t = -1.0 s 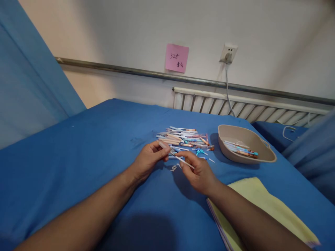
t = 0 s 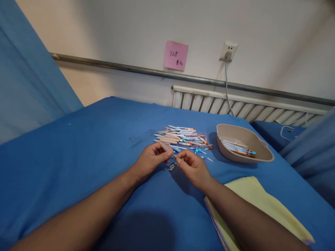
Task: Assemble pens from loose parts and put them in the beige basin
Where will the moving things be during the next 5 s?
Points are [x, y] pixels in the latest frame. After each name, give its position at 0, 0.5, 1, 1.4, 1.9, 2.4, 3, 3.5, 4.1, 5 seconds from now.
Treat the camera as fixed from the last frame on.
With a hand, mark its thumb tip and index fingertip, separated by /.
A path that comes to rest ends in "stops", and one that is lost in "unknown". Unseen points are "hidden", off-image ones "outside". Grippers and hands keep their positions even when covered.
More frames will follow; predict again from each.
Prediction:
pale pink pen barrel: [165, 147] [156, 142] [163, 155] [160, 155] [161, 154] [161, 154] [158, 152] [165, 149] [173, 158] [180, 173]
thin white pen refill: [177, 160] [181, 156] [180, 160] [178, 161] [178, 161] [178, 161] [178, 161] [178, 159] [183, 164] [194, 167]
left hand: [174, 153]/[171, 155] [163, 146]/[165, 146] [178, 159]/[176, 158] [176, 158]/[174, 159] [176, 157]/[174, 159] [176, 159]/[174, 159] [160, 140]/[167, 141] [164, 144]/[166, 144] [182, 162]/[179, 157] [189, 175]/[192, 172]
right hand: [176, 160]/[178, 163] [183, 156]/[182, 158] [180, 161]/[179, 163] [178, 160]/[181, 167] [179, 164]/[178, 155] [181, 164]/[172, 155] [181, 163]/[174, 156] [181, 164]/[173, 156] [185, 155]/[183, 160] [216, 137]/[192, 144]

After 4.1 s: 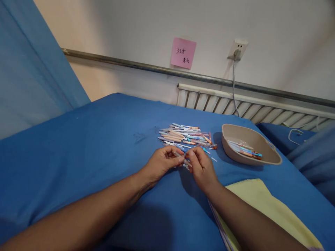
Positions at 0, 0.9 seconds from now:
pale pink pen barrel: [177, 155] [184, 170]
thin white pen refill: [187, 162] [198, 165]
left hand: [186, 159]/[183, 154] [193, 172]/[196, 170]
right hand: [190, 153]/[187, 157] [223, 136]/[197, 142]

